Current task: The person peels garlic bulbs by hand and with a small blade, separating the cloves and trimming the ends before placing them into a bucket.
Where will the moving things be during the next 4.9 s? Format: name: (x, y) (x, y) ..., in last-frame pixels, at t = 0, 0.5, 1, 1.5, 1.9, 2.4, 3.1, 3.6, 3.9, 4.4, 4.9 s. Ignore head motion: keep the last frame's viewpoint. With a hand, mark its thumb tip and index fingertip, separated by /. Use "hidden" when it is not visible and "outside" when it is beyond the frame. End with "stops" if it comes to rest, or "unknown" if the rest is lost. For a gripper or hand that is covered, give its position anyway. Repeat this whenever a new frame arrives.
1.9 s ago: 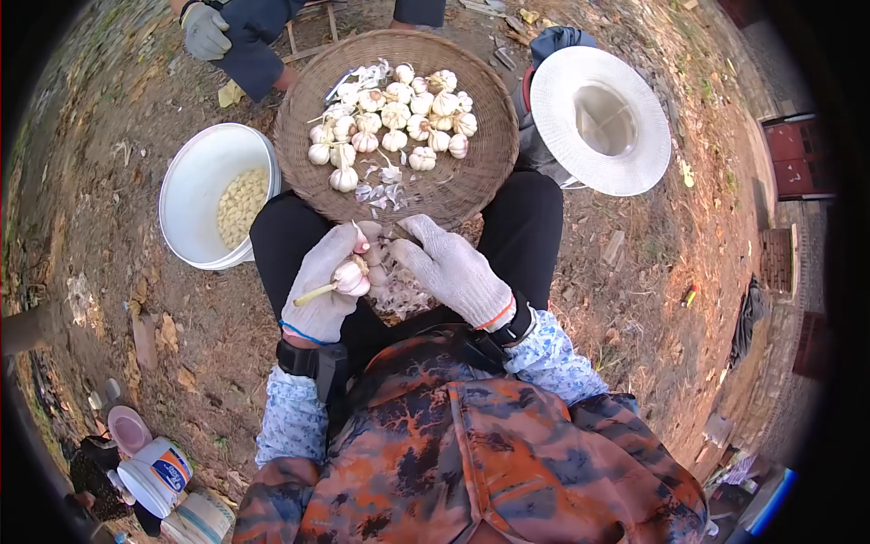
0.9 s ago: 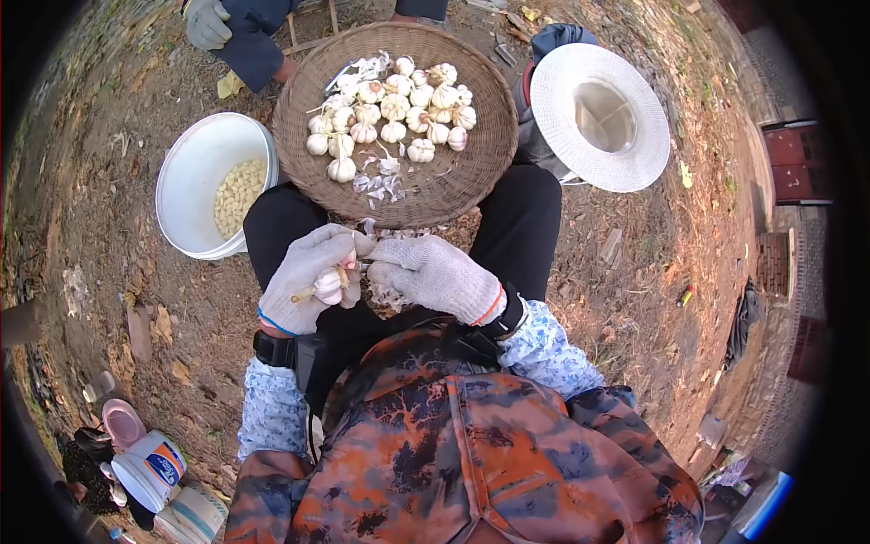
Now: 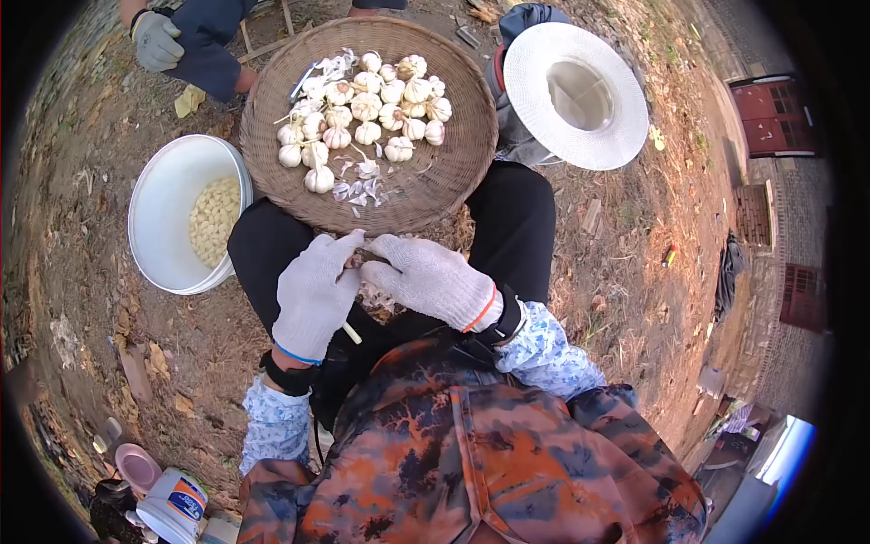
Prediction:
garlic bulb: hidden hidden hidden (358, 308) (363, 305) (341, 310) (333, 303) (328, 298) (203, 272) (342, 287) (368, 293)
small metal blade: (367, 254) (373, 266) (395, 237) (401, 237) (403, 244) (420, 243) (378, 253) (378, 295) (422, 251) (417, 237) (411, 220)
garlic clove: (352, 260) (358, 268) (361, 262) (369, 263) (382, 262) (349, 261) (355, 253) (340, 260) (168, 223) hidden hidden
left hand: (354, 270)/(360, 239) (357, 275)/(366, 246) (373, 277)/(370, 241) (349, 252)/(373, 241) (368, 261)/(380, 244) (354, 261)/(361, 242) (361, 264)/(356, 236) (322, 254)/(334, 233) (178, 241)/(182, 230) (324, 237)/(346, 224) (360, 234)/(383, 238)
right hand: (366, 271)/(372, 253) (378, 283)/(385, 270) (392, 256)/(391, 267) (392, 253)/(388, 259) (392, 262)/(391, 261) (416, 257)/(403, 246) (386, 267)/(409, 267) (392, 299)/(394, 293) (411, 275)/(405, 252) (348, 299)/(345, 260) (384, 240)/(369, 234)

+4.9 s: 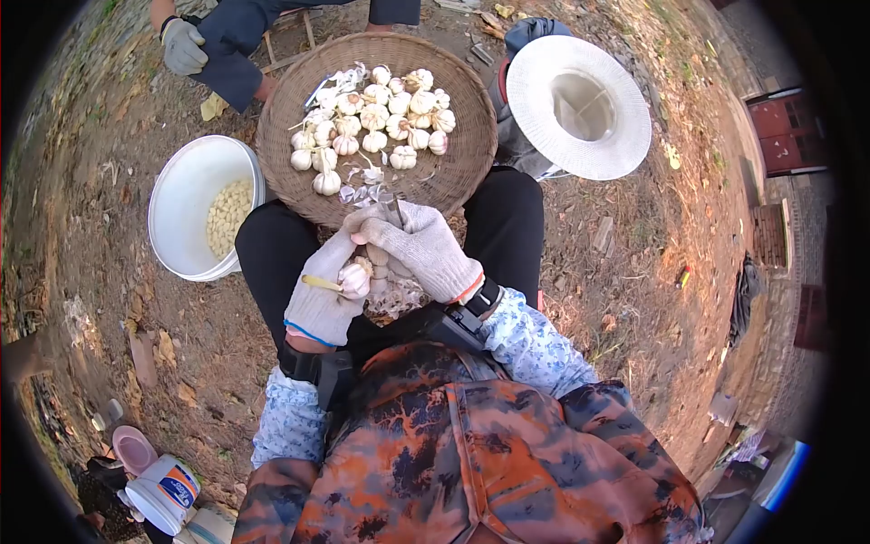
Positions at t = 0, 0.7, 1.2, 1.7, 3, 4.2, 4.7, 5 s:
garlic bulb: (353, 280) (323, 288) (330, 291) (329, 303) hidden (221, 257) (335, 264) (331, 272)
small metal blade: (394, 214) (378, 243) (359, 262) (355, 257) (365, 235) (405, 245) (358, 262) (357, 266)
garlic clove: (359, 237) (335, 251) (343, 264) (343, 256) (342, 258) hidden hidden hidden
left hand: (348, 225)/(371, 230) (329, 240)/(347, 235) (335, 249)/(348, 245) (346, 259)/(353, 237) (356, 265)/(355, 231) (193, 218)/(217, 211) (314, 226)/(343, 225) (297, 213)/(347, 241)
right hand: (367, 229)/(357, 225) (377, 253)/(378, 239) (360, 278)/(367, 267) (361, 269)/(361, 266) (361, 256)/(361, 265) (398, 262)/(390, 249) (334, 282)/(334, 249) (338, 287)/(332, 257)

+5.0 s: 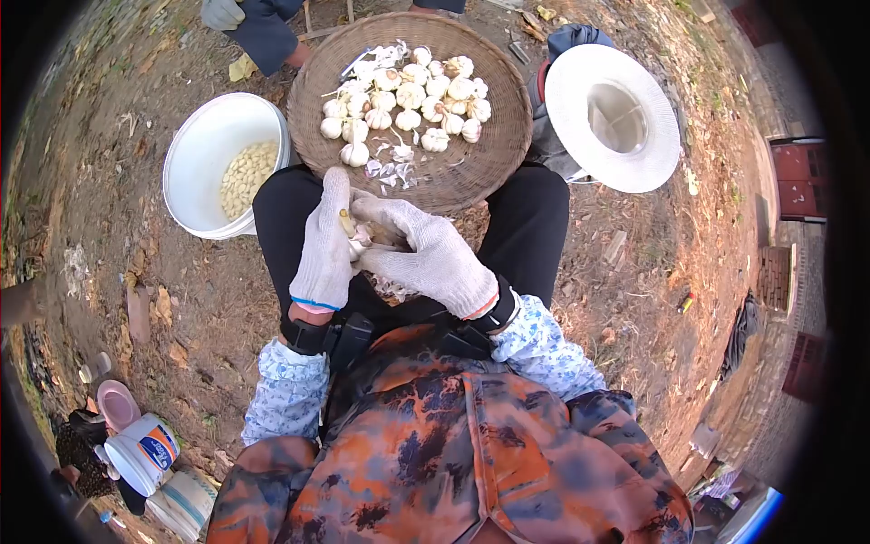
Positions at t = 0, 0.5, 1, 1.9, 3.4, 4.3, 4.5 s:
garlic bulb: (357, 241) (371, 243) (375, 256) (367, 267) (379, 271) (362, 269) (367, 273)
small metal blade: (387, 238) (401, 212) (413, 205) (435, 191) (407, 224) (419, 216) (404, 218)
garlic clove: hidden hidden hidden (396, 216) (387, 227) (387, 233) (389, 243)
left hand: (331, 175)/(377, 212) (361, 187)/(388, 209) (371, 206)/(395, 222) (377, 222)/(382, 200) (383, 233)/(386, 217) (368, 216)/(389, 220) (378, 226)/(392, 221)
right hand: (365, 257)/(361, 225) (373, 230)/(382, 227) (440, 184)/(419, 203) (418, 209)/(404, 210) (398, 238)/(400, 225) (401, 231)/(405, 221) (397, 235)/(407, 211)

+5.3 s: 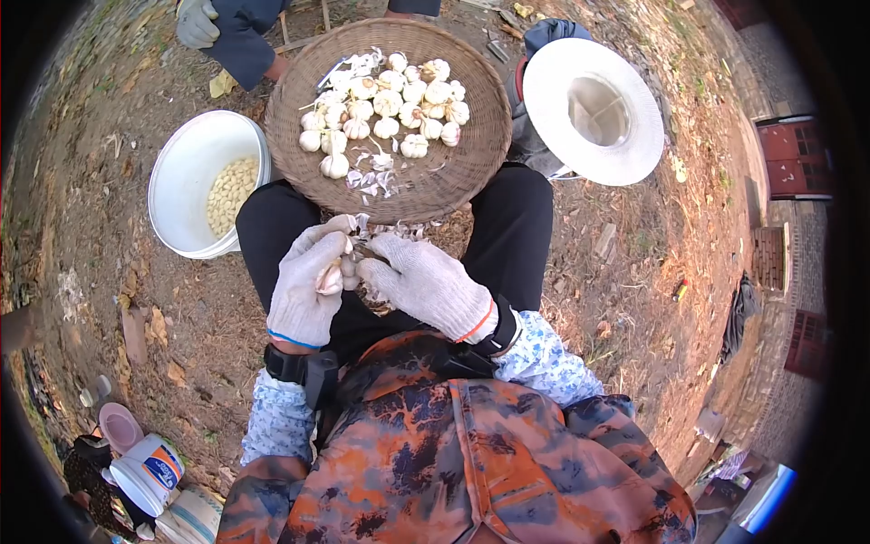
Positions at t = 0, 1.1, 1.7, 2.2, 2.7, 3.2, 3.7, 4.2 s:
garlic bulb: (330, 279) (343, 282) (351, 285) (323, 280) (334, 281) (345, 282) (331, 280) (320, 291)
small metal blade: (367, 250) (372, 229) (385, 226) (393, 236) (360, 260) (408, 206) (389, 223) (358, 258)
garlic clove: (347, 245) (357, 234) (366, 244) (335, 238) (349, 237) (365, 236) (347, 241) (342, 255)
left hand: (333, 233)/(344, 224) (350, 236)/(357, 225) (359, 239)/(375, 243) (320, 227)/(348, 227) (344, 237)/(357, 240) (339, 226)/(366, 225) (334, 228)/(357, 231) (328, 237)/(352, 246)
right hand: (364, 266)/(374, 261) (366, 251)/(360, 252) (374, 245)/(375, 249) (391, 239)/(390, 228) (341, 279)/(348, 264) (380, 222)/(371, 224) (380, 239)/(385, 219) (363, 272)/(363, 258)

